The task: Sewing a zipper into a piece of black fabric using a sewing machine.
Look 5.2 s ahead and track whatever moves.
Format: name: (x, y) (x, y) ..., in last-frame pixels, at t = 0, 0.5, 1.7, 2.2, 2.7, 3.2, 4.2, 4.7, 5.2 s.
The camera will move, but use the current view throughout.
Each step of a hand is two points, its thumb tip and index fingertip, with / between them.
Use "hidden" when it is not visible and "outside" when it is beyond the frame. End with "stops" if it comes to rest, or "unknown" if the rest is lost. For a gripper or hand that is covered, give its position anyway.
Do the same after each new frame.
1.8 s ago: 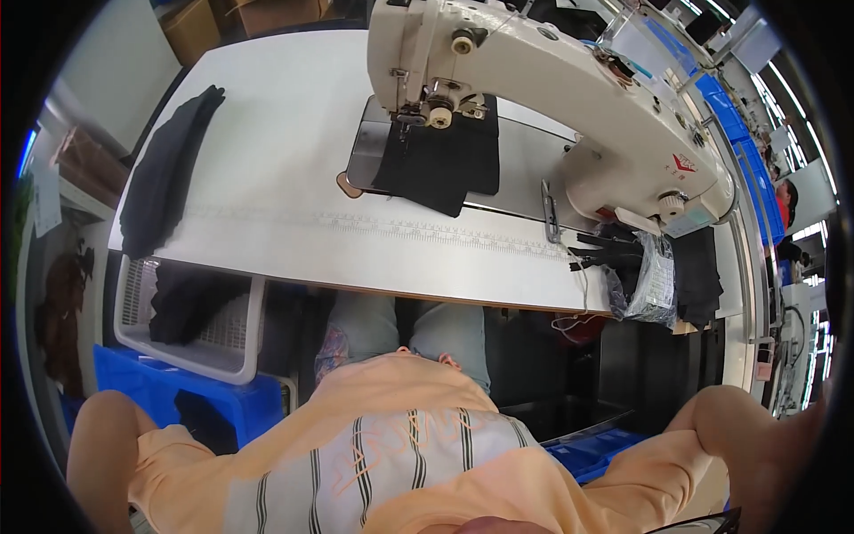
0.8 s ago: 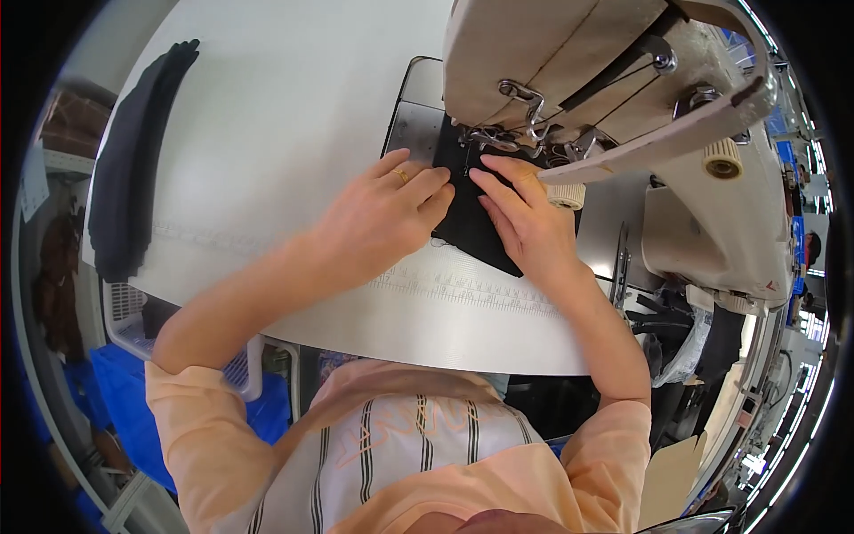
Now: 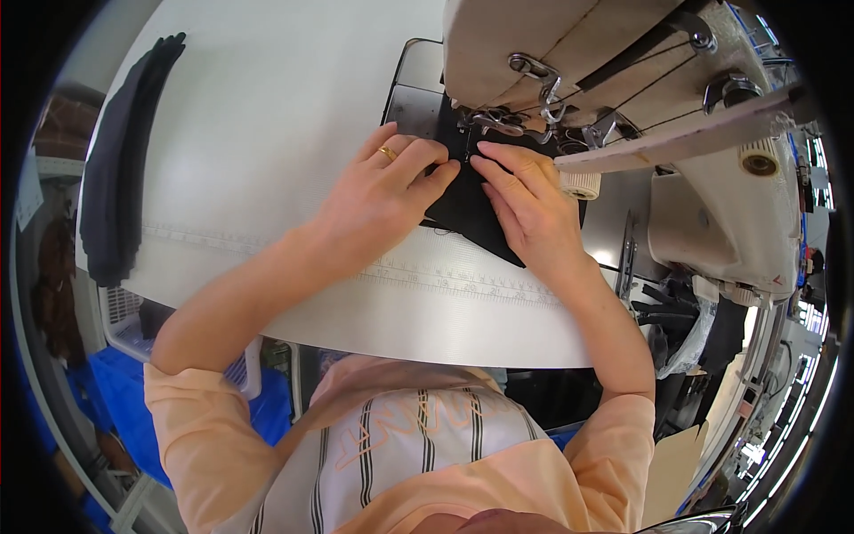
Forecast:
black fabric panel with zipper: (475, 198) (475, 193) (474, 188) (474, 188) (475, 181) (475, 177) (479, 174) (486, 169) (496, 163)
left hand: (417, 198)/(446, 169) (407, 189)/(446, 162) (404, 187)/(451, 158) (405, 191)/(455, 163) (408, 190)/(459, 158) (414, 190)/(464, 153) (418, 185)/(460, 155) (426, 176)/(469, 151) (416, 174)/(457, 147)
right hand: (494, 188)/(480, 162) (496, 199)/(473, 169) (503, 194)/(478, 163) (502, 194)/(478, 162) (505, 191)/(479, 159) (505, 186)/(480, 153) (504, 184)/(479, 152) (518, 181)/(492, 147) unknown

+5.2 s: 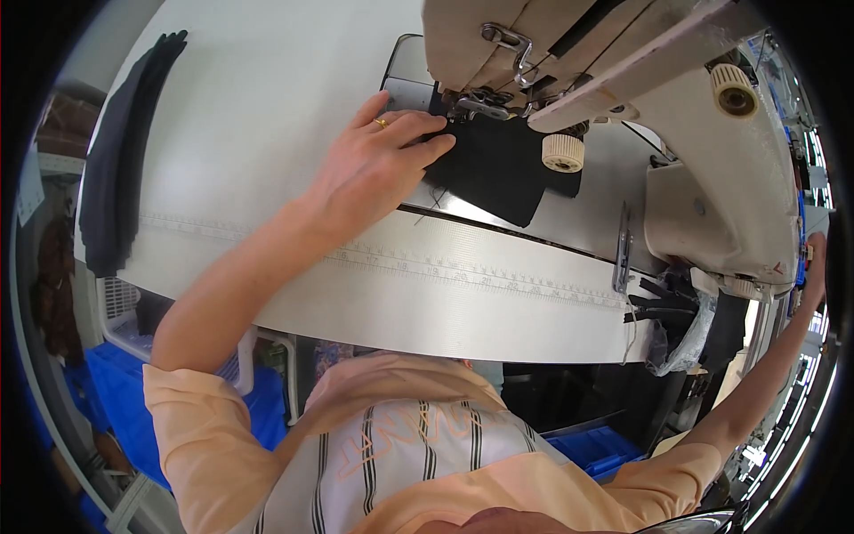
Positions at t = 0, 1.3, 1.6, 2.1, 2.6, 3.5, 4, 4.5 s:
black fabric panel with zipper: (491, 163) (492, 160) (493, 160) (491, 158) (489, 162) (509, 215) (502, 201) (492, 198)
left hand: (409, 167)/(450, 140) (406, 161)/(447, 134) (414, 155)/(446, 136) (411, 161)/(450, 135) (408, 163)/(438, 135) (425, 163)/(435, 135) (444, 194)/(448, 147) (447, 203)/(451, 151)

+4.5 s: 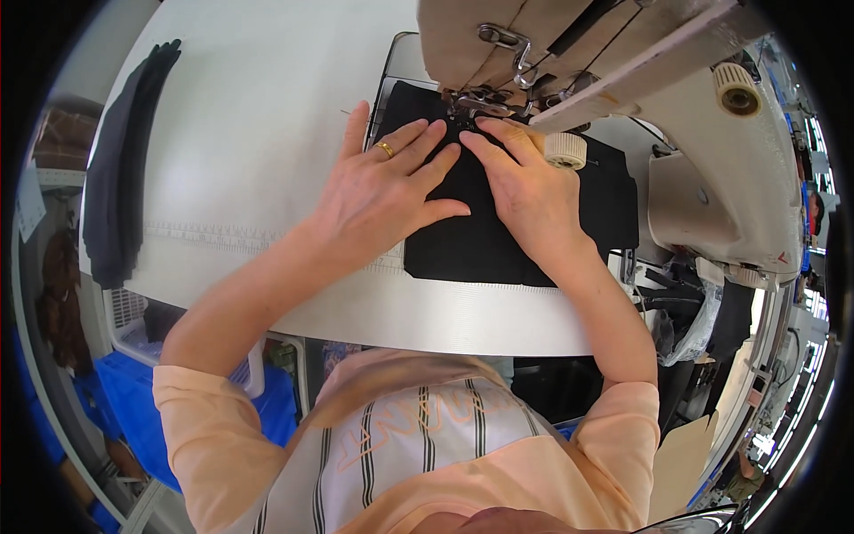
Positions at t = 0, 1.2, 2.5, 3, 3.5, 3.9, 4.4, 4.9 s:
black fabric panel with zipper: (494, 194) (499, 188) (509, 184) (507, 188) stops
left hand: (448, 200)/(450, 148) (448, 190)/(454, 137) (448, 185)/(446, 133) (439, 182)/(448, 131) (444, 184)/(443, 133) (442, 184)/(448, 134) (428, 182)/(441, 134) (427, 183)/(440, 132)
right hand: (494, 169)/(471, 137) (497, 162)/(475, 126) (787, 288)/(780, 267) (802, 267)/(798, 254) (783, 269)/(779, 251) (804, 263)/(798, 254) (807, 284)/(803, 272) (804, 219)/(799, 220)

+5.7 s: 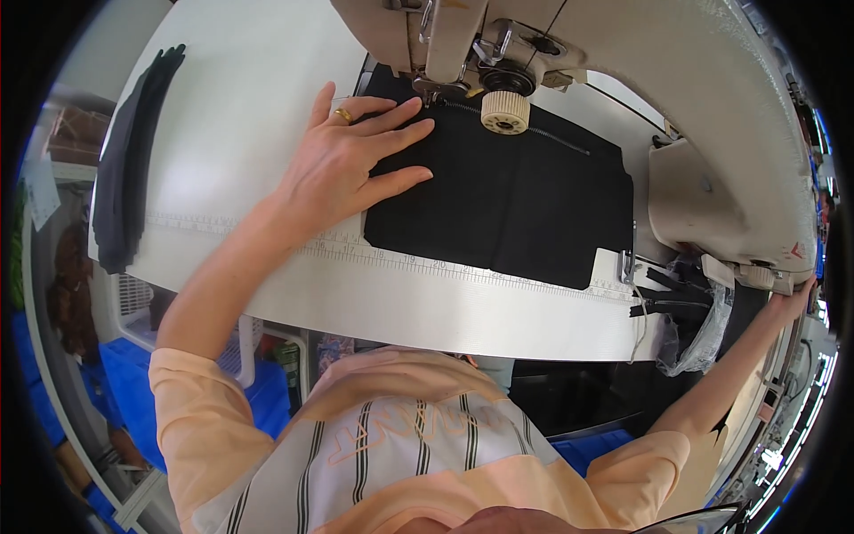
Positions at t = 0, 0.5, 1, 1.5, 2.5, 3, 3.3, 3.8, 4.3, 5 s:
black fabric panel with zipper: (497, 184) (498, 184) (470, 220) (428, 349) (415, 365) (409, 360) (390, 330) (380, 319) (387, 328) (398, 330)
metal thread snips: (627, 260) (627, 260) (627, 260) (627, 260) (488, 218) (604, 248) (603, 256) (603, 256) (603, 254) (510, 263)
right hand: (812, 275)/(808, 261) (816, 343)/(818, 309) (517, 198)/(523, 202) (471, 438)/(467, 433) (459, 219)/(470, 210) (576, 252)/(597, 231) (527, 280)/(544, 245) (480, 290)/(488, 287) (591, 260)/(598, 243) (489, 275)/(507, 247)

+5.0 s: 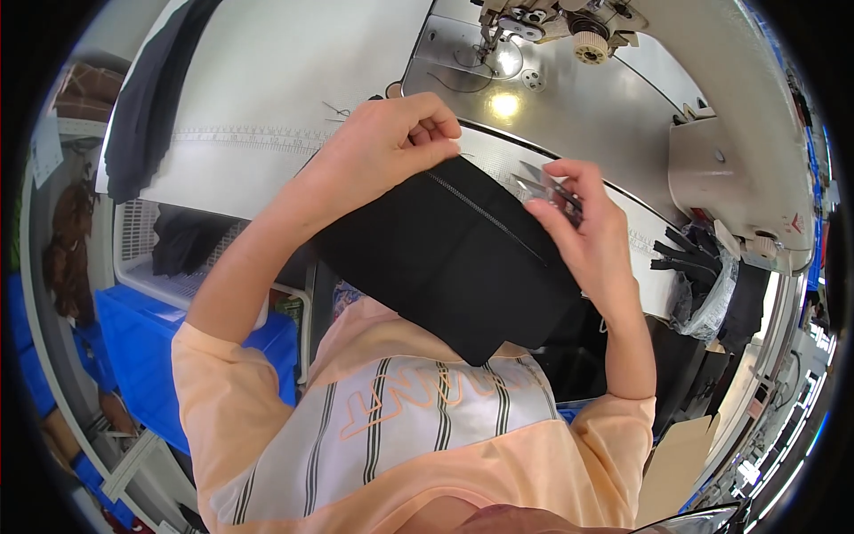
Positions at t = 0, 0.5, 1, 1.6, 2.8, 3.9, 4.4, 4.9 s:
black fabric panel with zipper: (447, 247) (434, 246) (432, 252) (435, 256) (456, 193) (456, 204) stops
metal thread snips: (554, 192) (514, 201) (494, 191) (489, 186) hidden hidden hidden hidden
left hand: (450, 148)/(444, 138) (455, 161)/(444, 161) (455, 156)/(458, 144) (448, 152)/(462, 133) (318, 121)/(339, 121) (309, 131)/(327, 128) (328, 150)/(344, 120) (331, 149)/(345, 126)
right hand: (538, 198)/(552, 177) (491, 209)/(516, 185) (478, 202)/(497, 183) (480, 196)/(499, 180) (614, 149)/(599, 131) (615, 167)/(594, 147) stops

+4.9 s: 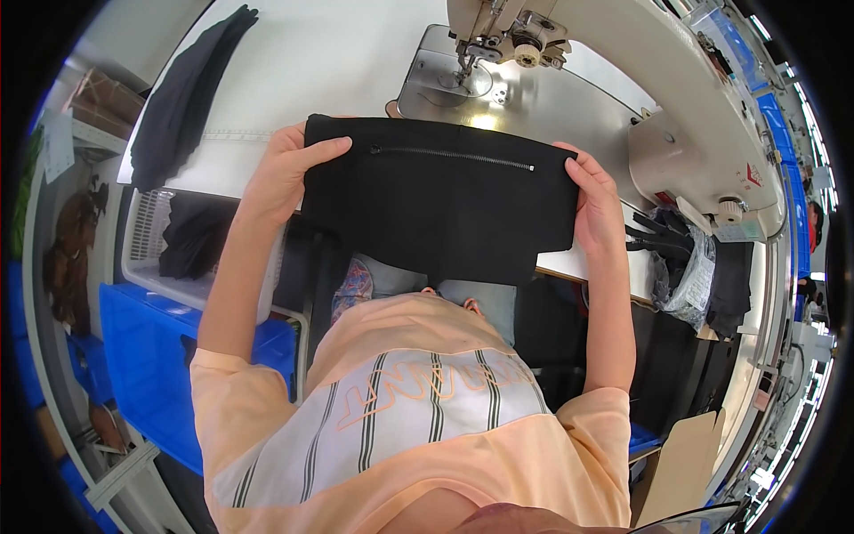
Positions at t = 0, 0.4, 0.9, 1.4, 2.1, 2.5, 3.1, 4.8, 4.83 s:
black fabric panel with zipper: (438, 198) (437, 197) (436, 210) (438, 205) (399, 187) (403, 179) (358, 196) stops
left hand: (344, 144)/(354, 131) (346, 146)/(355, 128) (364, 168)/(366, 154) (361, 165)/(360, 163) (370, 257)/(375, 255) (388, 229)/(400, 213) (330, 250)/(342, 233) (331, 239)/(341, 227) (331, 240)/(340, 227)
right hand: (569, 159)/(553, 146) (568, 161)/(554, 147) (521, 190)/(520, 174) (529, 187)/(527, 184) (495, 283)/(504, 223) (514, 257)/(520, 225) (534, 233)/(530, 215) (536, 196)/(532, 184) (536, 197)/(531, 185)

